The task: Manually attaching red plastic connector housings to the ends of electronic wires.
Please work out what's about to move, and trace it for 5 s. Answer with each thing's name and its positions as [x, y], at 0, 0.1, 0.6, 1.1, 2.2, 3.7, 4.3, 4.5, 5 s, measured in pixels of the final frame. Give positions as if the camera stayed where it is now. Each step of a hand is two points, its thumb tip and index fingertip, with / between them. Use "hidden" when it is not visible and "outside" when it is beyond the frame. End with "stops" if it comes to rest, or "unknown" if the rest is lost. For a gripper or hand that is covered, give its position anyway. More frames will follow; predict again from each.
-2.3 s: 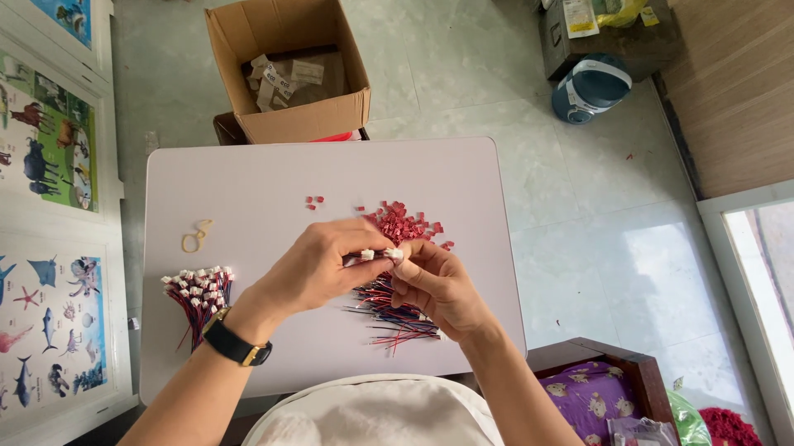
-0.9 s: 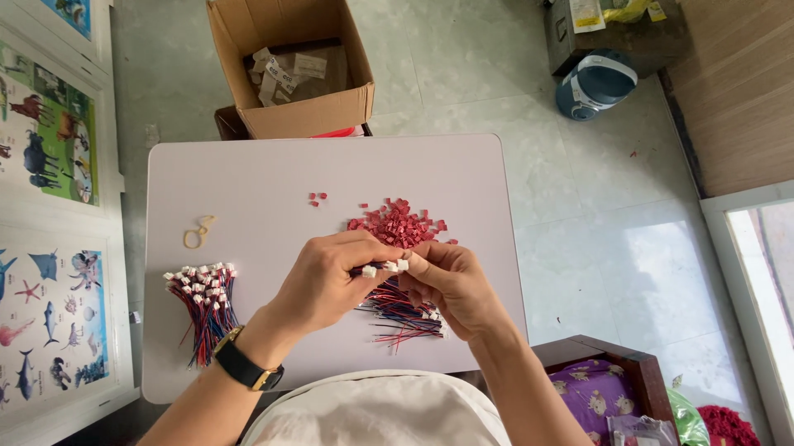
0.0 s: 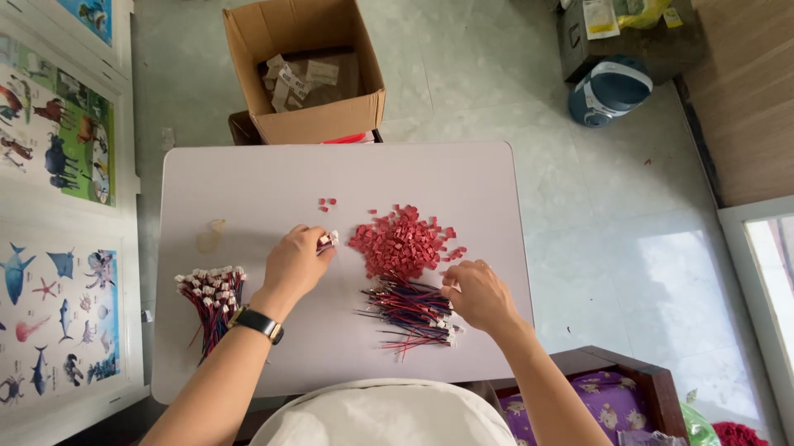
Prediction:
bundle of wires with white connectors: [325, 243] [329, 242] [395, 258] [383, 257] [388, 275] [347, 224] [383, 253] [383, 254] [403, 235]
wire lead with white connector: [428, 289] [430, 285] [416, 253] [406, 258] [408, 273] hidden hidden hidden hidden
wire lead with white connector: hidden hidden hidden hidden hidden [400, 279] [404, 257] [404, 257] [422, 234]
left hand: [331, 253]/[325, 246] [332, 252]/[326, 248] [397, 261]/[407, 252] [403, 269]/[407, 258] [400, 279]/[409, 274] [375, 230]/[370, 240] [390, 261]/[398, 249] [395, 262]/[401, 252] [428, 234]/[427, 234]
right hand: [445, 290]/[448, 285] [444, 287]/[444, 282] [411, 248]/[406, 247] [418, 253]/[408, 259] [418, 266]/[408, 269] [418, 268]/[415, 272] [416, 245]/[410, 244] [412, 254]/[403, 259] [441, 232]/[431, 237]

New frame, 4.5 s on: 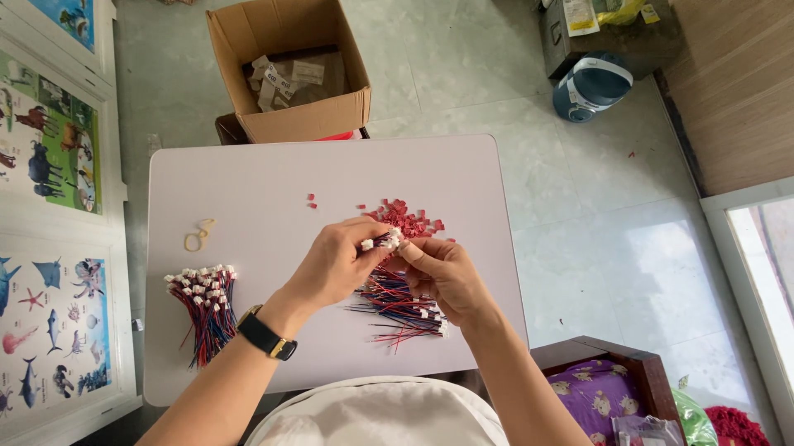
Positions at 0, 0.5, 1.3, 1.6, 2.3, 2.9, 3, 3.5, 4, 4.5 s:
bundle of wires with white connectors: [377, 243] [397, 223] [324, 197] [324, 200] [383, 237] [379, 237] [376, 239] [297, 193] [316, 187] [381, 228]
wire lead with white connector: [398, 247] [416, 222] hidden hidden hidden hidden hidden hidden hidden hidden
wire lead with white connector: hidden hidden [419, 274] [430, 277] [381, 224] [391, 232] [386, 233] hidden hidden hidden
wire lead with white connector: hidden hidden hidden hidden hidden hidden hidden [422, 281] [426, 270] [403, 232]
left hand: [390, 250]/[396, 241] [421, 221]/[420, 221] [316, 206]/[317, 202] [316, 210]/[317, 203] [390, 243]/[400, 231] [402, 249]/[403, 248] [401, 243]/[403, 246] [308, 195]/[300, 208] [318, 196]/[310, 195] [402, 235]/[402, 236]
right hand: [406, 244]/[398, 250] [434, 221]/[425, 227] [443, 275]/[437, 267] [461, 280]/[460, 277] [408, 243]/[410, 218] [414, 235]/[404, 244] [416, 233]/[405, 242] [442, 285]/[446, 286] [450, 272]/[446, 265] [416, 234]/[407, 239]

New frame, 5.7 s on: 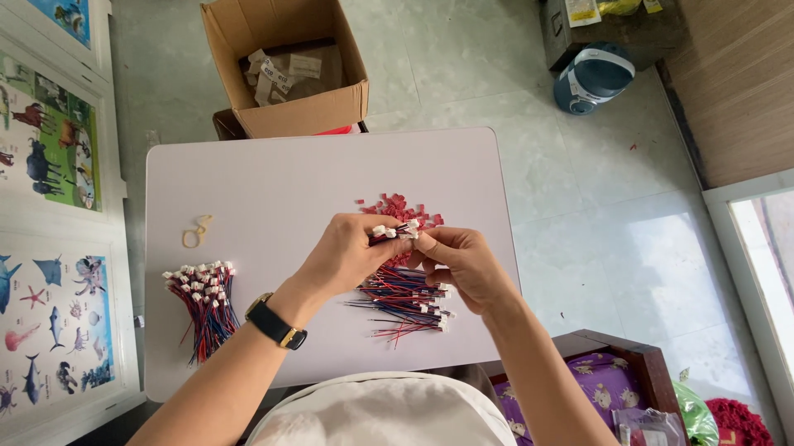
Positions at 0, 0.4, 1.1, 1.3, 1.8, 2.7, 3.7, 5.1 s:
bundle of wires with white connectors: [391, 233] [360, 187] [407, 228] [397, 228] [401, 234] [399, 240] [390, 187] [401, 237]
wire lead with white connector: hidden [423, 283] [440, 242] [426, 244] [439, 237] [421, 242] hidden hidden
wire lead with white connector: hidden hidden hidden hidden hidden hidden [411, 273] [441, 238]
left hand: [408, 243]/[411, 234] [361, 202]/[355, 197] [419, 241]/[416, 238] [412, 241]/[411, 245] [416, 248]/[418, 243] [428, 243]/[425, 251] [385, 194]/[379, 192] [414, 251]/[411, 249]
right hand: [417, 234]/[410, 244] [447, 291]/[450, 287] [436, 243]/[436, 236] [427, 242]/[426, 239] [428, 238]/[431, 233] [434, 236]/[422, 238] [435, 269]/[438, 266] [426, 248]/[434, 224]

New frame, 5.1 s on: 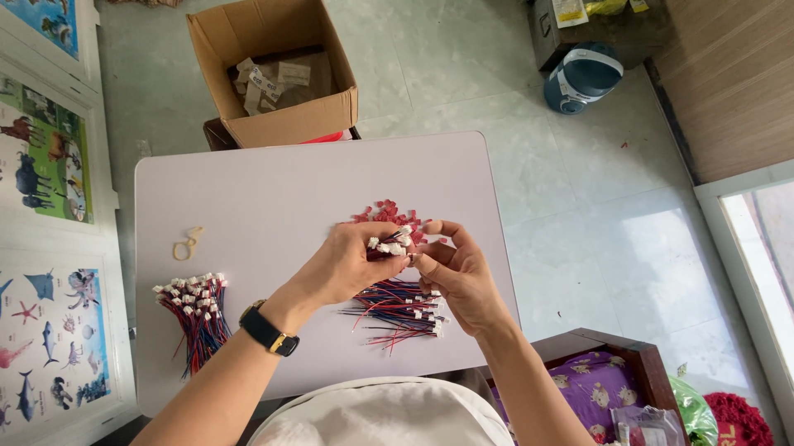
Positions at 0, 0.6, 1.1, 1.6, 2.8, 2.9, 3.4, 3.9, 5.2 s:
bundle of wires with white connectors: [388, 247] [390, 252] [369, 230] [385, 190] [388, 241] [391, 242] [351, 212] [379, 197] [395, 250]
wire lead with white connector: [429, 245] [409, 252] hidden hidden hidden hidden hidden hidden hidden
wire lead with white connector: hidden hidden hidden [413, 281] [408, 242] [410, 241] hidden hidden hidden
wire lead with white connector: hidden hidden hidden hidden hidden hidden hidden [422, 284] [415, 250]
left hand: [402, 260]/[399, 257] [406, 262]/[401, 264] [385, 238]/[399, 222] [379, 201]/[374, 196] [416, 253]/[399, 264] [416, 253]/[404, 266] [368, 221]/[366, 218] [371, 205]/[370, 200] [420, 259]/[411, 262]
right hand: [415, 255]/[423, 231] [419, 252]/[414, 258] [431, 266]/[435, 260] [438, 285]/[441, 280] [421, 242]/[414, 249] [422, 241]/[416, 247] [430, 291]/[435, 283] [455, 293]/[448, 290] [427, 251]/[421, 257]

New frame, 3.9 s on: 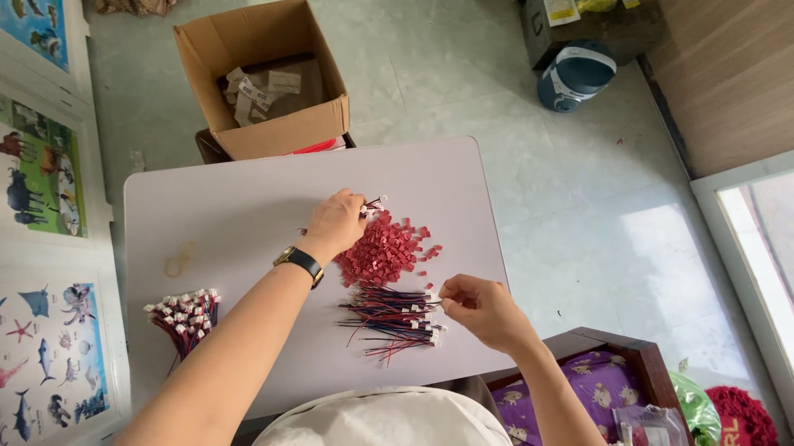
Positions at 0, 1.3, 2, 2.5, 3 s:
bundle of wires with white connectors: [370, 208] [383, 269] [251, 243] [243, 244] [328, 257]
wire lead with white connector: [414, 299] [404, 266] hidden hidden hidden
wire lead with white connector: hidden hidden [303, 276] [358, 252] [421, 224]
left hand: [362, 218]/[360, 212] [408, 278]/[399, 281] [287, 222]/[283, 248] [246, 214]/[259, 208] [324, 267]/[326, 260]
right hand: [448, 307]/[441, 304] [417, 266]/[412, 272] [298, 293]/[292, 248] [343, 235]/[340, 228] [429, 260]/[429, 238]

